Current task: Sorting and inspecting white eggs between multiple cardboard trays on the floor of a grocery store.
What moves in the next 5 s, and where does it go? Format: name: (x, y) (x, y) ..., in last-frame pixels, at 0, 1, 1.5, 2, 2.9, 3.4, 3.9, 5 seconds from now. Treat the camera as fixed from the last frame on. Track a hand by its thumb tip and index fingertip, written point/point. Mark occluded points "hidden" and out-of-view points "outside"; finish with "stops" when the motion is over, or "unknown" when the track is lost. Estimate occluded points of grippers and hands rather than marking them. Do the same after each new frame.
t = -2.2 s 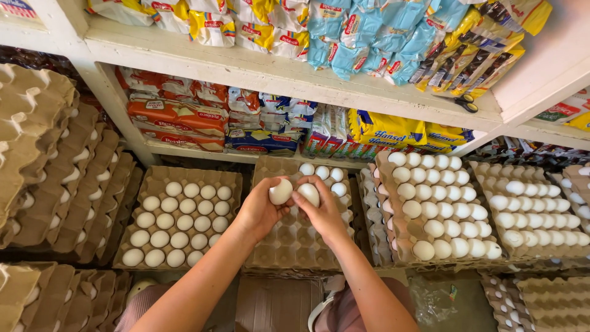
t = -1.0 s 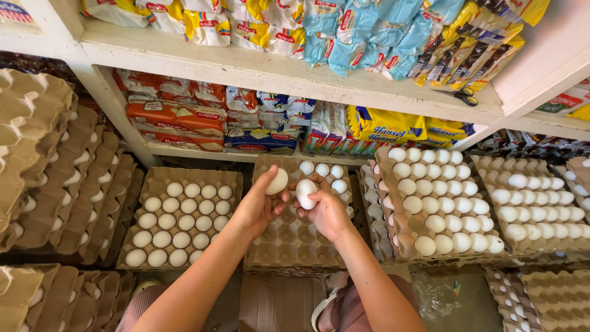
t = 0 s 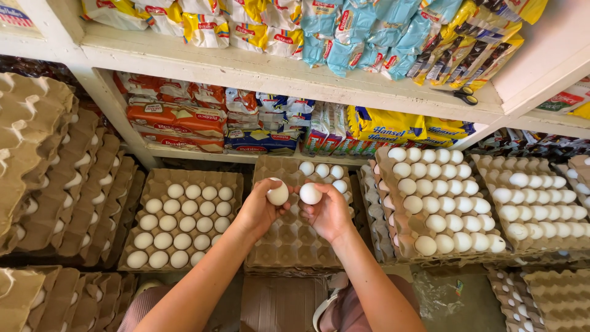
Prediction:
right hand: (319, 184)/(308, 183) (319, 187)/(303, 176) (317, 185)/(304, 180) (314, 183)/(301, 181) (298, 195)/(294, 182) (313, 184)/(309, 181) (313, 193)/(309, 185) (296, 195)/(310, 166)

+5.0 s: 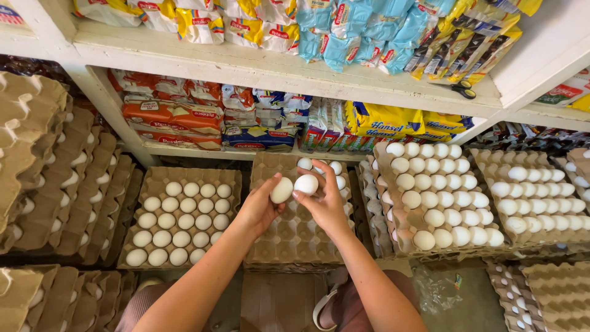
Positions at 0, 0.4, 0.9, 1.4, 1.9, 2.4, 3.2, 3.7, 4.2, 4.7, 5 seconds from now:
white egg: (281, 190) (226, 173) (193, 178) (198, 172) (210, 179) stops
white egg: (306, 185) (290, 198) (225, 182) (217, 173) (225, 180) stops
white egg: (304, 164) (304, 164) (304, 164) (304, 164) (304, 164) (304, 164) (310, 172) (287, 157) (277, 183) (277, 191) (278, 194)
white egg: (320, 165) (320, 165) (320, 165) (320, 165) (320, 165) (321, 169) (322, 176) (326, 172) (314, 191) (310, 196) (306, 189)
left hand: (274, 174)/(283, 181) (226, 164)/(227, 160) (202, 178)/(188, 168) (211, 186)/(209, 172) (217, 182)/(214, 172) (306, 182)/(312, 159) (311, 181)/(308, 163) (278, 149)/(290, 147) (277, 178)/(280, 166) (272, 172)/(278, 200) (273, 173)/(290, 183)
right hand: (296, 192)/(311, 164) (306, 189)/(295, 187) (238, 194)/(240, 175) (229, 185)/(228, 171) (235, 188)/(229, 178) (326, 185)/(324, 169) (328, 187)/(325, 169) (340, 170)/(326, 168) (308, 192)/(306, 182) (315, 178)/(296, 190) (317, 180)/(302, 181)

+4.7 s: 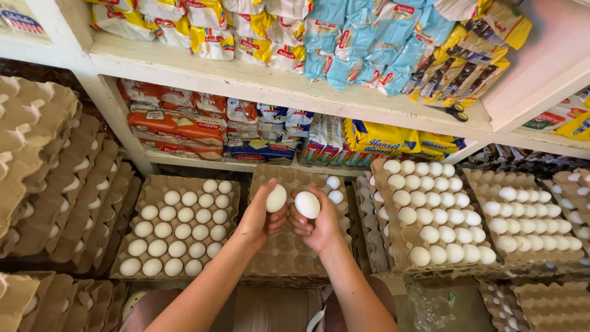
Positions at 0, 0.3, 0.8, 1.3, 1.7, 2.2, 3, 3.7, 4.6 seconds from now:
white egg: (276, 198) (277, 201) (279, 202) (279, 196) (283, 191) (280, 194) (278, 204) (273, 205) (270, 210)
white egg: (307, 205) (304, 197) (302, 195) (306, 191) (309, 191) (306, 196) (306, 196) (302, 197) (302, 201)
left hand: (272, 181)/(276, 207) (273, 182)/(288, 191) (278, 186)/(278, 190) (281, 193)/(276, 183) (281, 194)/(283, 177) (270, 188)/(283, 185) (282, 192)/(283, 195) (290, 205)/(286, 200) (286, 202)/(285, 205)
right hand: (313, 187)/(294, 198) (314, 190)/(300, 190) (307, 203)/(304, 186) (320, 194)/(300, 178) (317, 193)/(304, 184) (310, 197)/(305, 182) (313, 194)/(305, 184) (304, 203)/(299, 191) (311, 199)/(301, 191)

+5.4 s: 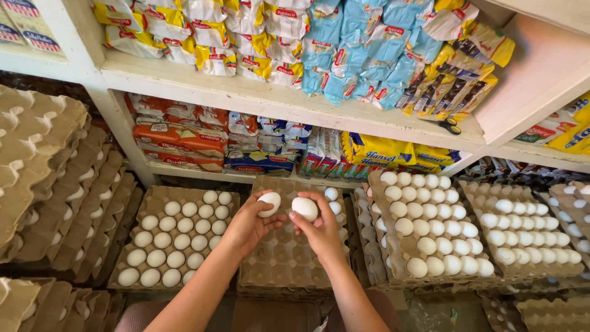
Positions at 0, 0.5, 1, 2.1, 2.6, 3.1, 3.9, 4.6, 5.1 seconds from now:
white egg: (267, 204) (269, 208) (274, 211) (255, 206) (264, 200) (247, 212) (247, 211) (169, 179) (154, 203)
white egg: (304, 208) (312, 207) (320, 205) (319, 200) (315, 205) (309, 213) (301, 215) (272, 205) (188, 196)
left hand: (266, 203)/(271, 191) (265, 194)/(281, 203) (270, 198)/(276, 194) (250, 190)/(259, 193) (256, 190)/(264, 191) (245, 192)/(256, 197) (235, 186)/(253, 198) (164, 173)/(172, 170) (163, 207)/(150, 193)
right hand: (292, 214)/(299, 196) (296, 215)/(314, 198) (329, 202)/(314, 195) (332, 197)/(317, 194) (326, 205)/(319, 196) (311, 224)/(308, 203) (300, 233)/(301, 199) (284, 204)/(267, 191) (183, 203)/(188, 186)

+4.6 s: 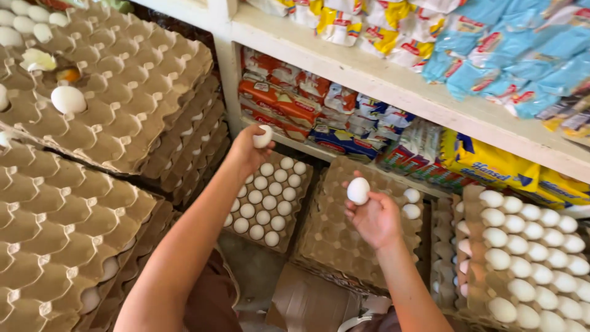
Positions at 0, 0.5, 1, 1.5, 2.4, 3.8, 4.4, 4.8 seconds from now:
white egg: (262, 136) (242, 155) (246, 159) stops
white egg: (358, 190) (273, 157) (255, 148) stops
white egg: (411, 196) (411, 196) (411, 196) (411, 196) (432, 206) (401, 202) (367, 213) (371, 217)
white egg: (411, 211) (411, 211) (411, 211) (411, 211) hidden (422, 203) (390, 216) (392, 224)
left hand: (260, 129)/(266, 128) (248, 160)/(240, 144) (251, 167)/(243, 144) (248, 162)/(237, 143) (420, 212)/(438, 205) (384, 185)/(396, 192) (352, 197)/(372, 196) (366, 202)/(374, 203)
right hand: (371, 193)/(356, 174) (266, 162)/(274, 147) (251, 154)/(255, 140) (259, 158)/(256, 144) (426, 238)/(423, 214) (445, 215)/(429, 200) (402, 222)/(396, 201) (412, 211)/(398, 211)

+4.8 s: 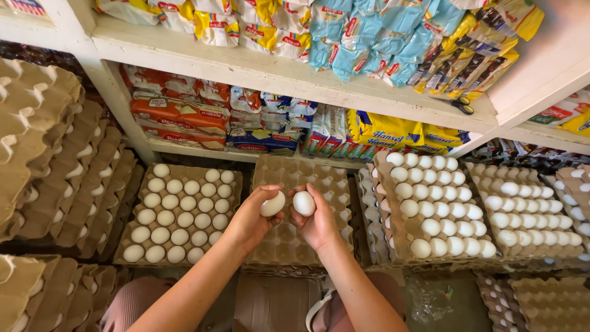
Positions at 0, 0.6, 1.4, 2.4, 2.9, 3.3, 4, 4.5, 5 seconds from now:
white egg: (272, 203) (265, 195) (261, 209) (262, 209) (268, 207) (269, 201) (267, 195) (267, 202) (263, 201)
white egg: (303, 203) (301, 196) (309, 210) (310, 212) (307, 210) (298, 200) (302, 197) (293, 197) (291, 199)
left hand: (270, 191)/(279, 189) (264, 185)/(264, 186) (260, 188)/(268, 191) (248, 176)/(267, 197) (268, 192)/(273, 191) (272, 195)/(273, 188) (259, 187)/(272, 191) (278, 192)/(277, 195) (272, 190)/(274, 194)
right hand: (311, 187)/(301, 190) (306, 193)/(305, 183) (311, 194)/(305, 191) (310, 195)/(309, 199) (310, 197)/(305, 197) (305, 199)/(297, 188) (312, 188)/(291, 191) (302, 198)/(296, 186) (297, 202)/(294, 186)

